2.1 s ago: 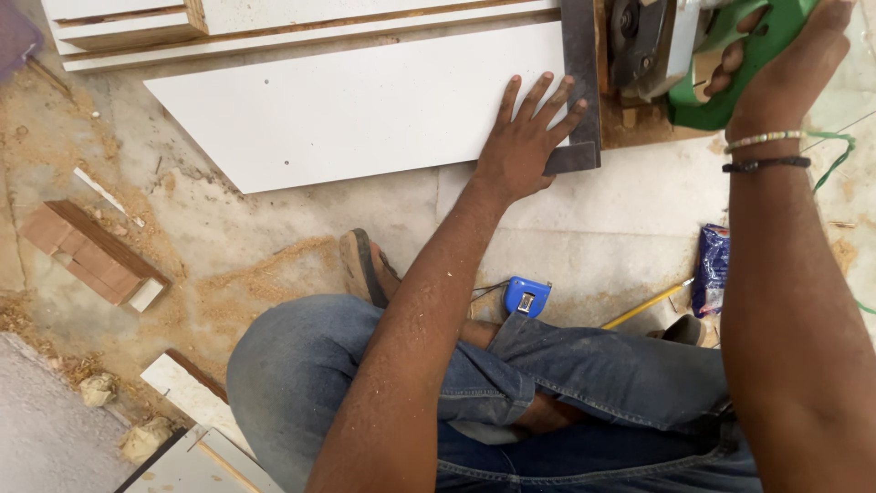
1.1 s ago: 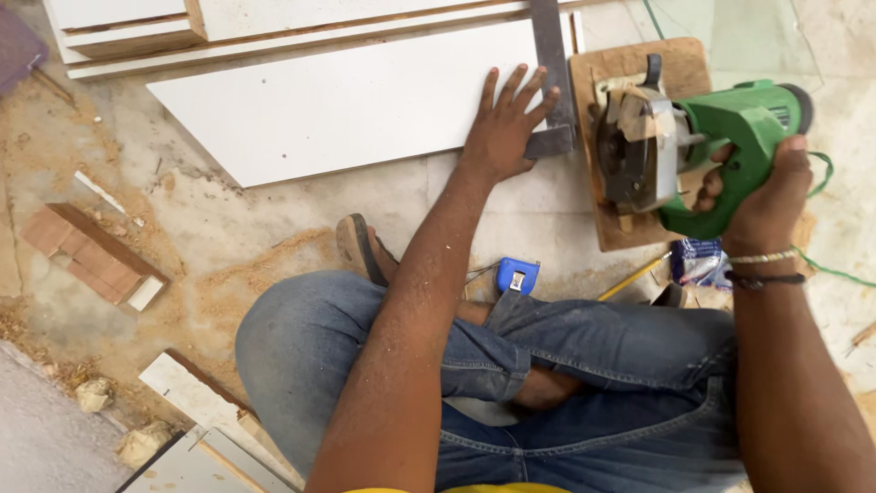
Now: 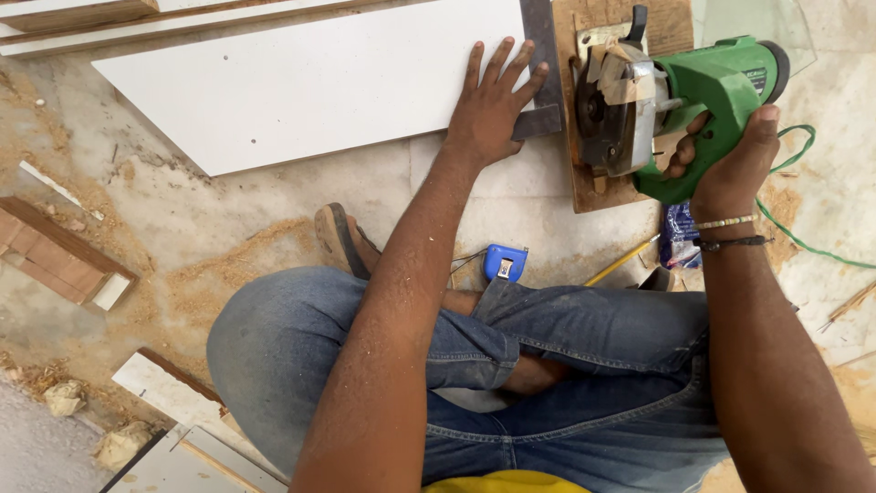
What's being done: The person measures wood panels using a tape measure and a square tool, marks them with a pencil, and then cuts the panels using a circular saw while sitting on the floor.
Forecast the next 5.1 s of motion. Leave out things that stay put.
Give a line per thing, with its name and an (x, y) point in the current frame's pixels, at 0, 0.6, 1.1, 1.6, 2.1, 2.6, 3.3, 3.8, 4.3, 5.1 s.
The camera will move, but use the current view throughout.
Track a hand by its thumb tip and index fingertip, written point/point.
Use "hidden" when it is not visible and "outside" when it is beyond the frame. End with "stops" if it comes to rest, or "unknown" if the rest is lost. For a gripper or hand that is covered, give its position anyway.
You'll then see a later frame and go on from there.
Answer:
green circular saw: (668, 107) (666, 73) (664, 47) (667, 20) outside (716, 31) (741, 217) (728, 236) (749, 244) (749, 244)
dark metal try square: (541, 66) (544, 63) (543, 54) (545, 45) (544, 38) (525, 27) (516, 0) (543, 28) (567, 205) (542, 225)
blue tape measure: (504, 263) (504, 263) (504, 263) (504, 263) (504, 263) (504, 263) (504, 263) (504, 263) (514, 234) (536, 172)
white grooved panel with an angled end: (335, 85) (335, 85) (335, 85) (335, 85) (335, 85) (335, 85) (335, 85) (335, 85) (335, 85) (338, 62)
left hand: (517, 145)/(545, 65) (520, 147)/(546, 65) (520, 146)/(545, 64) (520, 145)/(547, 61) (517, 141)/(544, 56) (506, 141)/(534, 58) (469, 115)/(496, 72) (514, 141)/(505, 103) (495, 242)/(473, 191) (500, 114)/(487, 139)
right hand: (783, 113)/(702, 136) (789, 73)/(704, 101) (793, 39)/(708, 57) (798, 2)/(712, 21) outside (833, 28)/(789, 30) (769, 281)/(761, 260) (722, 299)/(707, 283) (807, 167)/(777, 163) (526, 72)/(548, 76)

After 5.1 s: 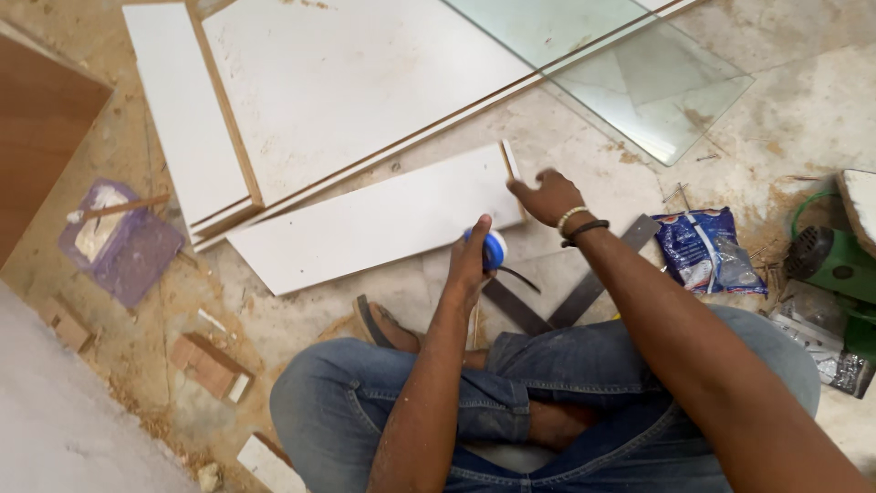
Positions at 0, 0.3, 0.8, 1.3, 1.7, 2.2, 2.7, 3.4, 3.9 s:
blue tape measure: (489, 249) (440, 211) (487, 247) (429, 206) (431, 207) stops
white grooved panel with an angled end: (383, 219) (376, 238) (375, 246) stops
left hand: (480, 218)/(489, 237) (447, 180)/(446, 207) (511, 256)/(490, 216) (452, 209)/(448, 196) (458, 203)/(453, 201) stops
right hand: (509, 184)/(543, 179) (500, 233)/(528, 235) (505, 225)/(496, 216) (563, 171)/(570, 180) (565, 179)/(571, 190) (568, 182)/(571, 189) stops

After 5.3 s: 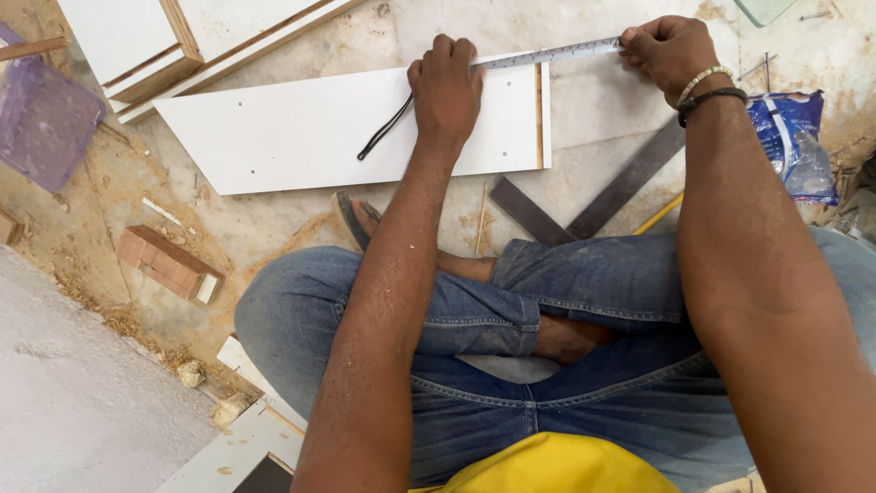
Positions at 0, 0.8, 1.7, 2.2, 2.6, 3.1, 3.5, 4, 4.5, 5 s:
blue tape measure: (449, 74) (453, 93) (486, 205) stops
rectangular glass pane: (746, 7) (746, 7) (746, 7) outside outside outside outside outside outside (544, 8)
left hand: (483, 74)/(471, 53) (462, 112)/(459, 69) (512, 160)/(471, 59) (522, 110)/(471, 18) (526, 81)/outside (535, 97)/(481, 12) (536, 99)/(483, 11) (516, 63)/outside (530, 78)/(488, 0) (533, 89)/(489, 16)
right hand: (624, 33)/(629, 40) (552, 122)/(574, 116) (558, 52)/(573, 71) outside outside (703, 9)/outside (645, 59)/(651, 35) (623, 75)/(634, 55) (610, 94)/(621, 69) (597, 91)/(606, 74)

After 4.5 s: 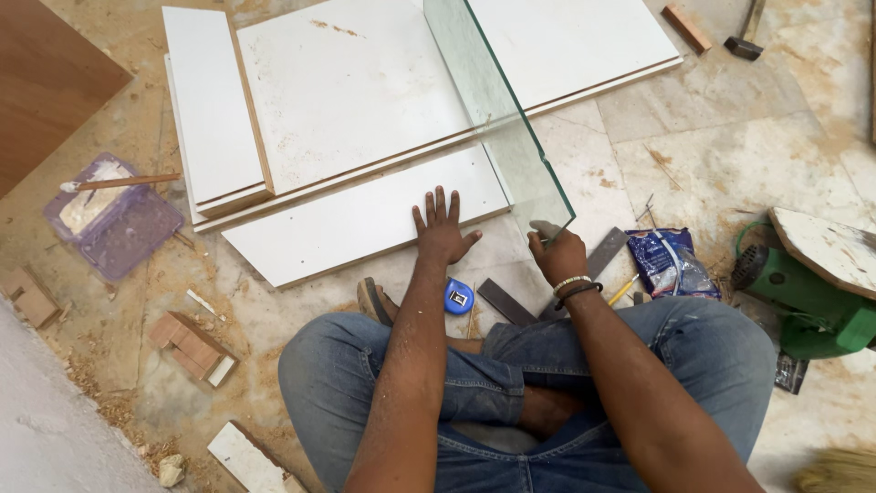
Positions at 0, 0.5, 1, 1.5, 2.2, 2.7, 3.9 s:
rectangular glass pane: (495, 110) (489, 131) (498, 125) (504, 101) (490, 90) (451, 81) (447, 61)
right hand: (531, 235)/(534, 223) (523, 238)/(527, 231) (525, 235)/(528, 232) (529, 252)/(531, 251) (526, 242)/(533, 240) (526, 221)/(528, 209) (526, 237)/(533, 216)

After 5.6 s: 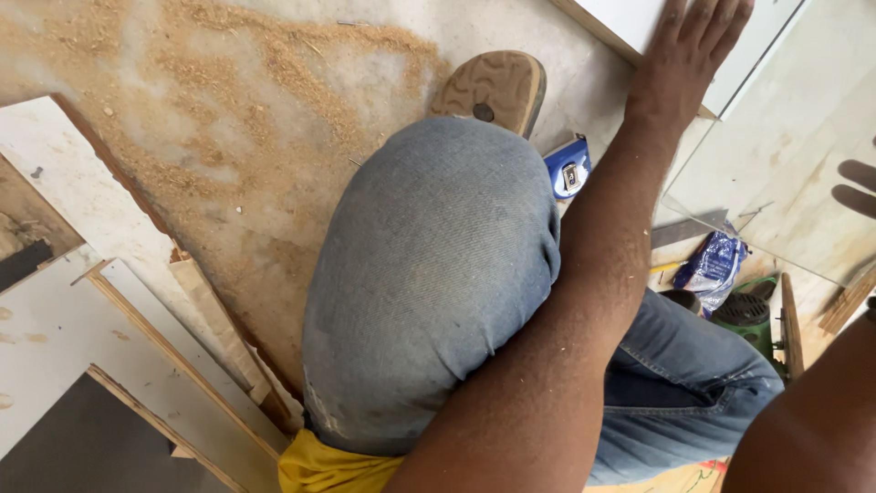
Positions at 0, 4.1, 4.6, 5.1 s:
rectangular glass pane: (787, 144) (785, 207) (773, 209) (750, 205)
right hand: (797, 110)/(825, 56) (773, 330)/(751, 324) (745, 318)/(732, 312) (713, 318)/(714, 307)

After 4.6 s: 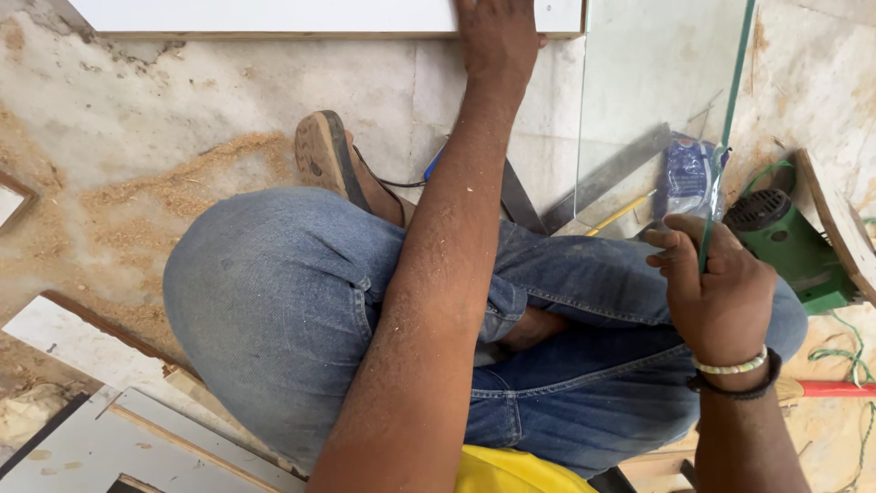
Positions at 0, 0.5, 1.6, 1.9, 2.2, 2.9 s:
rectangular glass pane: (657, 110) (636, 115) outside outside outside (622, 62)
right hand: (676, 227)/(672, 224) (649, 239)/(654, 226) (581, 224)/(588, 200) (601, 229)/(603, 207) (614, 224)/(614, 197) (610, 215)/(608, 186)

